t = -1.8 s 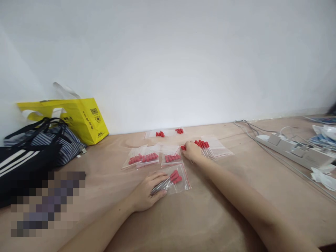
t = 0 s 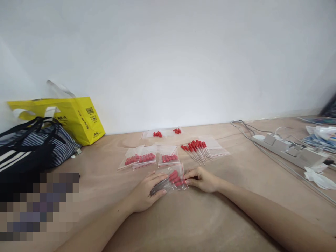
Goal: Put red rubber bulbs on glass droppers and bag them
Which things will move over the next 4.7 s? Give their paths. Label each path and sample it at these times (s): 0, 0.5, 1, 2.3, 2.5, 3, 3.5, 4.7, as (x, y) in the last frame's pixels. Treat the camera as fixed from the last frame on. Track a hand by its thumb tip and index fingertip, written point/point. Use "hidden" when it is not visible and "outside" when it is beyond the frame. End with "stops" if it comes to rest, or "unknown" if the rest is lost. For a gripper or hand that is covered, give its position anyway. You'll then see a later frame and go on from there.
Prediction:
glass dropper with red bulb: hidden hidden hidden hidden (199, 164) (197, 164) (180, 179) (169, 186)
left hand: (165, 191)/(170, 177) (164, 189)/(169, 174) (165, 191)/(169, 173) (165, 190)/(169, 175) (165, 190)/(170, 175) (164, 189)/(169, 175) (164, 189)/(169, 175) (164, 184)/(171, 176)
right hand: (185, 183)/(181, 186) (182, 183)/(185, 183) (178, 180)/(181, 181) unknown

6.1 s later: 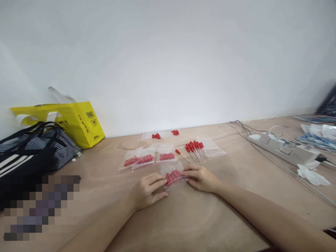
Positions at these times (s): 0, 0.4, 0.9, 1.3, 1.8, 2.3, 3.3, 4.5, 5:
clear zip bag of droppers: (171, 173) (170, 171) (168, 169) (169, 169) (169, 168) (168, 168) (170, 169) (169, 151) (172, 150)
left hand: (167, 193)/(169, 184) (163, 183)/(166, 183) (159, 179)/(162, 180) (162, 178)/(164, 179) (166, 177)/(168, 177) (169, 178)/(172, 179) (166, 179)/(166, 181) (169, 148)/(168, 145) (160, 194)/(163, 192)
right hand: (189, 180)/(178, 175) (183, 177)/(180, 179) (182, 175)/(184, 177) (180, 175)/(182, 176) (179, 176)/(180, 176) (176, 178)/(177, 178) (177, 176)/(177, 179) (196, 146)/(195, 148) (179, 152)/(177, 153)

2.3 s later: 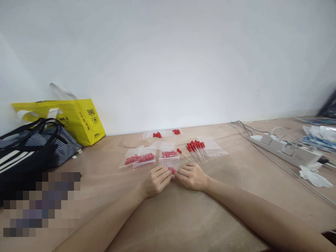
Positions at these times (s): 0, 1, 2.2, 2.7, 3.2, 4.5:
clear zip bag of droppers: (170, 167) (172, 168) (170, 150) (174, 149) stops
clear zip bag: hidden hidden hidden (153, 183) hidden (163, 184)
left hand: (171, 177)/(173, 178) (167, 178)/(167, 180) (170, 147)/(169, 144) (161, 193)/(164, 191) unknown
right hand: (177, 177)/(178, 177) (178, 176)/(178, 178) (197, 145)/(197, 147) (179, 151)/(178, 152) (189, 153)/(188, 149) (187, 160)/(194, 148)

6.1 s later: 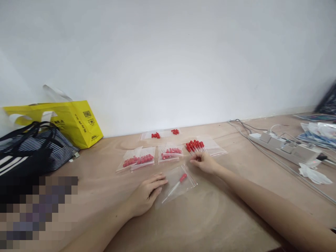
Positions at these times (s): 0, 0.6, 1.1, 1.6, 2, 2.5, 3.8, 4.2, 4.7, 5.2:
glass dropper with red bulb: (175, 188) (173, 185) (173, 185) (173, 185) (172, 185) (169, 183) (168, 183) (168, 183) (168, 183) hidden
glass dropper with red bulb: hidden (199, 147) (203, 149) (197, 166) (189, 170) (177, 188) (170, 185) (170, 185) (170, 185) hidden
glass dropper with red bulb: hidden hidden hidden hidden hidden hidden (196, 152) (192, 150) (194, 164) (176, 181)
left hand: (160, 187)/(169, 183) (167, 196)/(172, 182) stops
right hand: (191, 162)/(190, 163) (191, 141)/(191, 142) (203, 135)/(202, 136) (202, 150)/(202, 152) (195, 156)/(197, 160) (186, 184)/(182, 181) (188, 148)/(188, 148) (188, 142)/(189, 142) (198, 148)/(200, 154) (185, 176)/(185, 175)

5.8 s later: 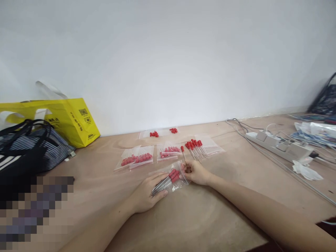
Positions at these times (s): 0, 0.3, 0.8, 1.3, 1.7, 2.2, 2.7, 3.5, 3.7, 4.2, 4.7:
glass dropper with red bulb: (184, 155) (184, 156) (190, 155) (193, 163) (179, 177) (170, 182) (170, 185) hidden hidden hidden hidden
glass dropper with red bulb: hidden hidden hidden hidden hidden hidden hidden hidden hidden (191, 157) (183, 157)
left hand: (167, 192)/(171, 175) (166, 190)/(170, 176) (165, 191)/(170, 178) (165, 192)/(170, 176) (166, 192)/(170, 175) (166, 192)/(169, 175) (164, 188)/(168, 174) stops
right hand: (179, 177)/(183, 173) (185, 155)/(186, 156) (185, 152)/(185, 144) (192, 158)/(196, 153) (185, 173)/(186, 172) (181, 181)/(180, 175) (179, 186)/(183, 179) (191, 148)/(192, 145) (189, 148)/(190, 144) (190, 148)/(191, 147) (185, 154)/(187, 152)

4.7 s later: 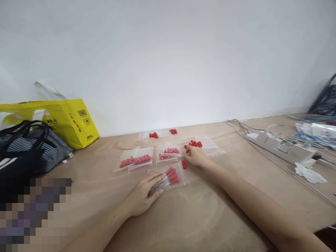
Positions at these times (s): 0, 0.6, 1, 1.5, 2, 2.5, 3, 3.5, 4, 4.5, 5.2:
glass dropper with red bulb: (183, 158) (186, 162) (188, 159) (198, 158) (193, 164) (188, 166) (180, 172) (169, 176) hidden hidden hidden
glass dropper with red bulb: hidden hidden hidden hidden hidden hidden (191, 152) (191, 152) (191, 152) (191, 152) (181, 157)
right hand: (185, 156)/(187, 153) (187, 162)/(188, 159) (189, 166)/(188, 163) (202, 161)/(196, 161) (199, 164)/(191, 166) (196, 165)/(183, 167) (184, 172)/(181, 167) (178, 172)/(182, 169) (176, 175)/(177, 174) (188, 154)/(187, 154) (186, 147)/(185, 146)

